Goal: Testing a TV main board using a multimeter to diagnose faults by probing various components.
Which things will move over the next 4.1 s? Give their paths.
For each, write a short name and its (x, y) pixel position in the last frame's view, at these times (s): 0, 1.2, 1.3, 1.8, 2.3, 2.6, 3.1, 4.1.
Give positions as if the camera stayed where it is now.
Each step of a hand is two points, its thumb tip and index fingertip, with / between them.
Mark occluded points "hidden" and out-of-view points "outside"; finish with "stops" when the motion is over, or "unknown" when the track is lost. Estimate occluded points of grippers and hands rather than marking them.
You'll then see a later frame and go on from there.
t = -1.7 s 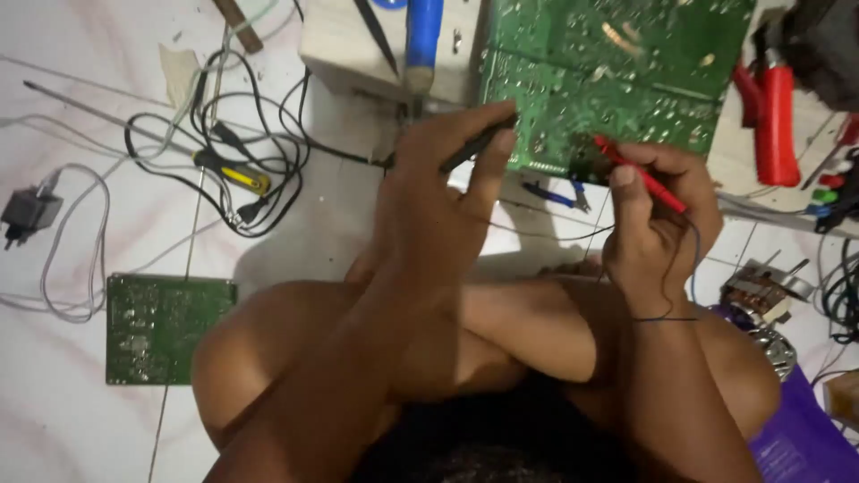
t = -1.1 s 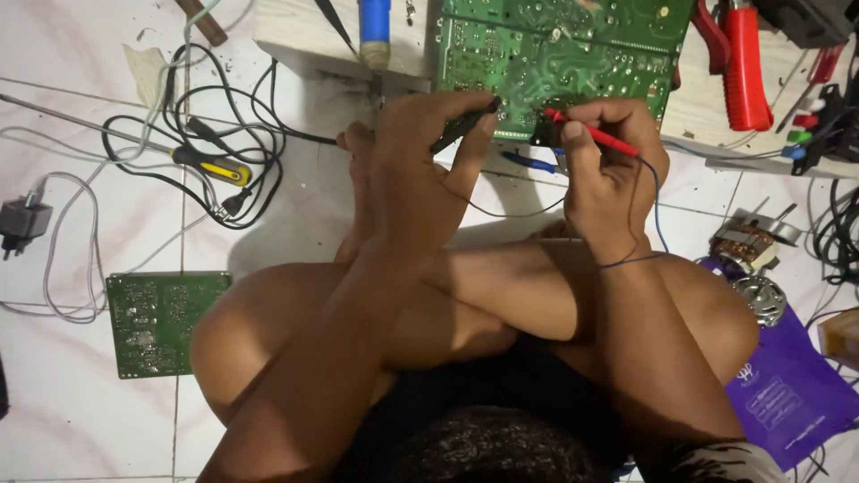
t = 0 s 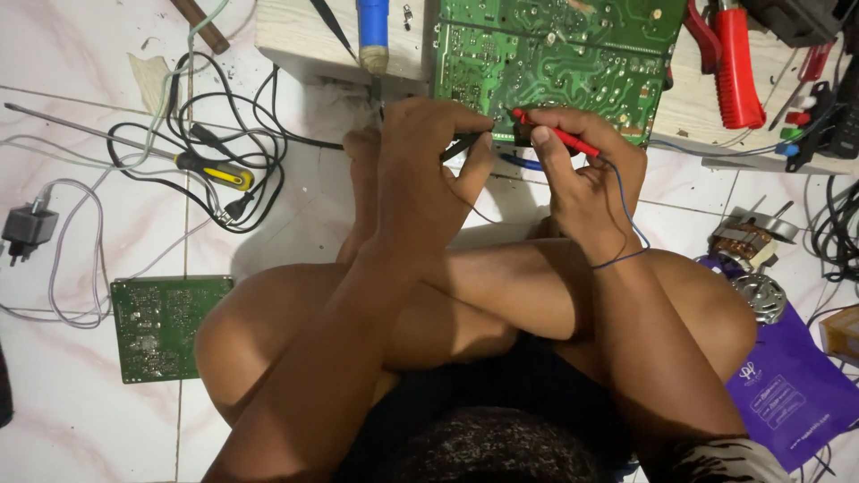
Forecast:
red multimeter probe: (561, 136) (561, 137) (554, 139) (542, 134) stops
black multimeter probe: (462, 144) (423, 134) (422, 133) (437, 125) stops
left hand: (482, 142)/(492, 130) (447, 118)/(443, 109) (448, 116)/(442, 105) (461, 111)/(457, 96) stops
right hand: (539, 124)/(534, 116) (543, 128)/(538, 108) (533, 132)/(529, 115) (523, 129)/(520, 106) (526, 131)/(519, 107) (526, 132)/(520, 109) (531, 133)/(524, 113) (531, 126)/(522, 105)

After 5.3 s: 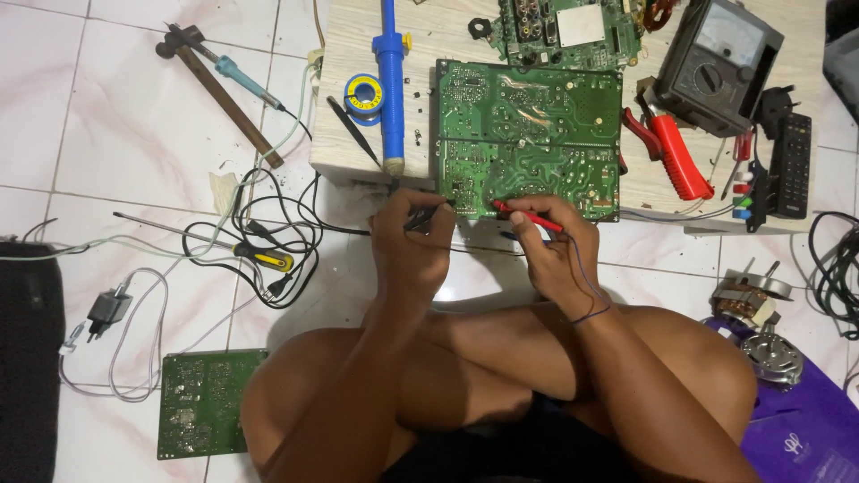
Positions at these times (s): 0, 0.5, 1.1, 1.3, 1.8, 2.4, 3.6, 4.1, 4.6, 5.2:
red multimeter probe: (532, 217) (533, 215) (509, 214) (500, 211) (497, 211) (497, 210) (589, 176) (589, 181) (599, 181) (611, 220)
black multimeter probe: (423, 216) (421, 210) (423, 212) (423, 212) (425, 212) (424, 210) (424, 213) (422, 214) (424, 219) (511, 279)
left hand: (441, 206)/(440, 205) (435, 198)/(434, 196) (438, 200)/(436, 198) (440, 202)/(437, 199) (441, 204)/(439, 199) (439, 201)/(435, 197) (439, 203)/(437, 197) (441, 203)/(436, 200) (444, 205)/(434, 204) (518, 307)/(507, 284)
right hand: (515, 213)/(513, 203) (520, 210)/(515, 199) (502, 216)/(491, 198) (497, 216)/(488, 195) (492, 216)/(485, 197) (494, 214)/(486, 195) (575, 169)/(573, 155) (573, 173)/(573, 156) (591, 187)/(585, 167) (538, 281)/(527, 264)

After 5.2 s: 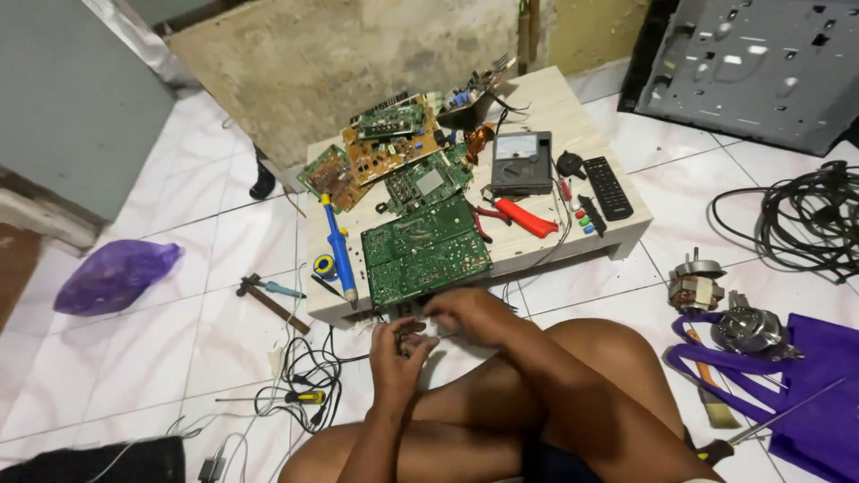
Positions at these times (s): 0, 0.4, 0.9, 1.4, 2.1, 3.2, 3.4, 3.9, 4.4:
red multimeter probe: (459, 262) (478, 273) (509, 250) (489, 251) (481, 262) (478, 262) (482, 257) (506, 250) (504, 277)
black multimeter probe: (417, 322) (460, 270) (496, 249) (478, 250) (466, 258) (464, 258) (469, 255) (496, 246) (489, 273)
left hand: (431, 339)/(416, 326) (461, 386)/(416, 391) (453, 367)/(426, 351) (450, 414)/(435, 425) (394, 353)/(379, 360) (375, 359)/(370, 363) (381, 366)/(371, 346) (409, 404)/(379, 349) (443, 423)/(413, 382)
right hand: (439, 318)/(426, 309) (467, 279)/(466, 267) (493, 262)/(494, 249) (473, 263)/(480, 251) (465, 270)/(466, 257) (464, 268)/(463, 257) (467, 264)/(467, 254) (492, 256)/(496, 244) (492, 283)/(486, 267)

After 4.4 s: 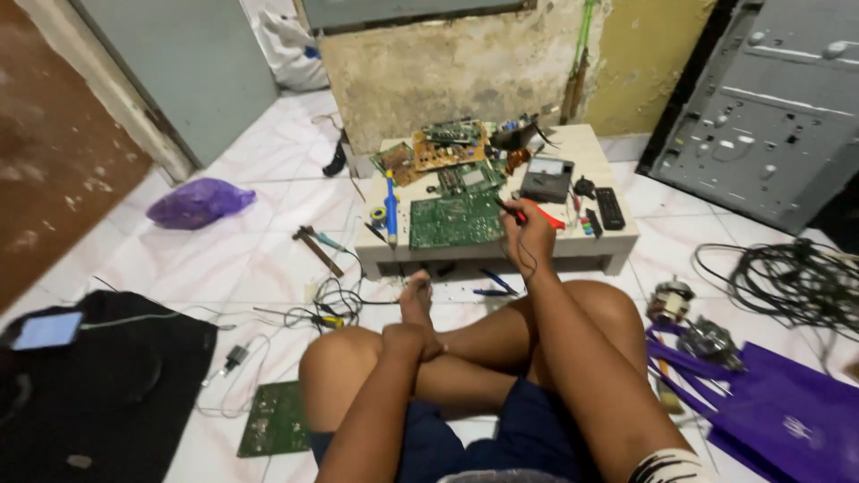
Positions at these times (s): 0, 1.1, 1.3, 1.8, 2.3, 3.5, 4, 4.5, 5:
red multimeter probe: (517, 215) (704, 213) (685, 187) (564, 192) (468, 197) (524, 216) (534, 224) (518, 213) (517, 215)
black multimeter probe: (507, 209) (679, 191) (660, 168) (544, 191) (451, 210) (405, 213) (398, 218) (394, 210) (392, 225)
left hand: (442, 334)/(425, 305) (442, 315)/(408, 324) (458, 318)/(418, 321) (444, 341)/(431, 318) (448, 226)/(437, 196) (416, 203)/(404, 200) (413, 208)/(395, 200) (407, 203)/(393, 194) (402, 215)/(392, 212)
right hand: (507, 217)/(506, 204) (680, 214)/(687, 206) (657, 188)/(667, 182) (558, 190)/(562, 193) (461, 212)/(455, 206) (508, 223)/(515, 212) (520, 226)/(525, 216) (506, 211)/(510, 204) (505, 224)/(505, 214)

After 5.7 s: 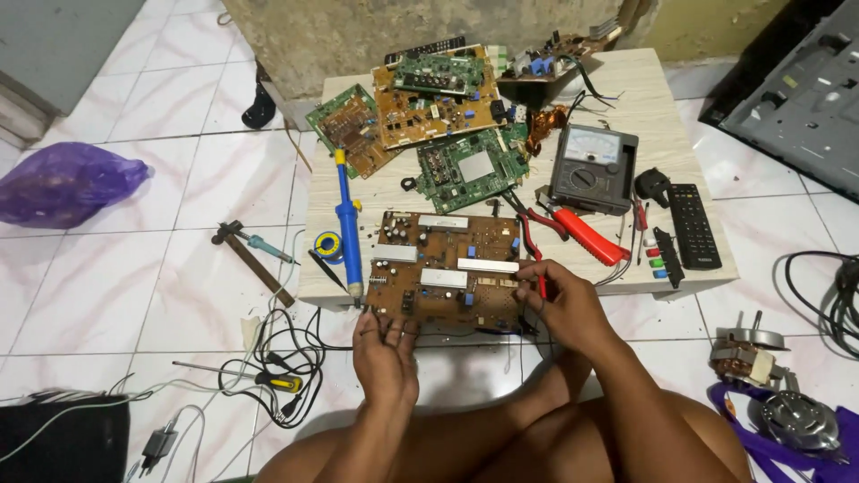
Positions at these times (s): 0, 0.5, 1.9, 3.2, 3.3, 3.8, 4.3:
red multimeter probe: (541, 279) (528, 288) (522, 274) (500, 272) stops
black multimeter probe: hidden hidden (414, 301) (459, 290) stops
left hand: (368, 318)/(376, 309) (371, 314)/(376, 309) (428, 297)/(425, 272) (476, 284)/(473, 279) stops
right hand: (521, 291)/(520, 279) (505, 321)/(512, 288) (508, 272)/(504, 262) (494, 276)/(488, 263) stops

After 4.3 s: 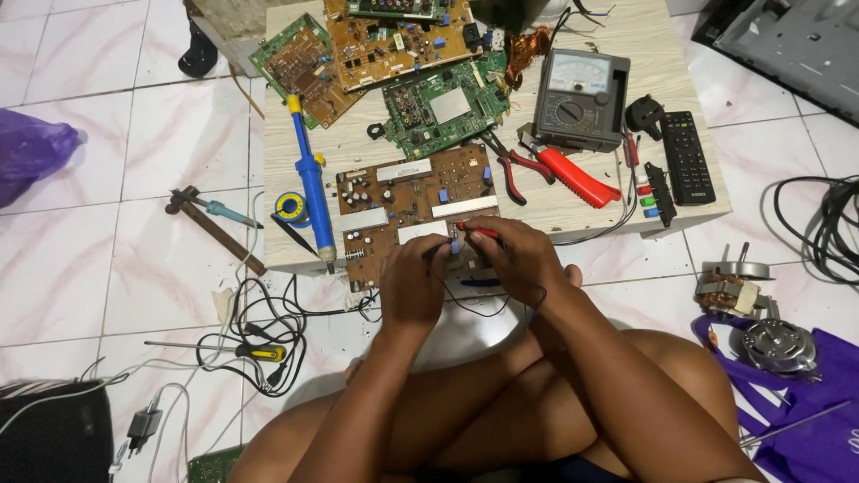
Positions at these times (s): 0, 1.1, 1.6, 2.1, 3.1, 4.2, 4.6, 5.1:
red multimeter probe: (481, 231) (480, 233) (479, 233) (479, 232) (488, 220) hidden hidden (546, 217)
black multimeter probe: (434, 250) (433, 252) (433, 251) (433, 252) (368, 232) hidden hidden (356, 273)
left hand: (448, 242)/(446, 239) (447, 242)/(446, 239) (448, 242)/(445, 239) (448, 243)/(445, 238) (373, 230)/(371, 217) (398, 299)/(399, 304) (381, 257)/(382, 270) (365, 270)/(365, 251)
right hand: (475, 233)/(468, 225) (474, 234)/(468, 225) (472, 236)/(465, 226) (473, 235)/(467, 226) (491, 224)/(478, 210) (551, 220)/(565, 232) (546, 195)/(558, 216) (531, 216)/(529, 213)

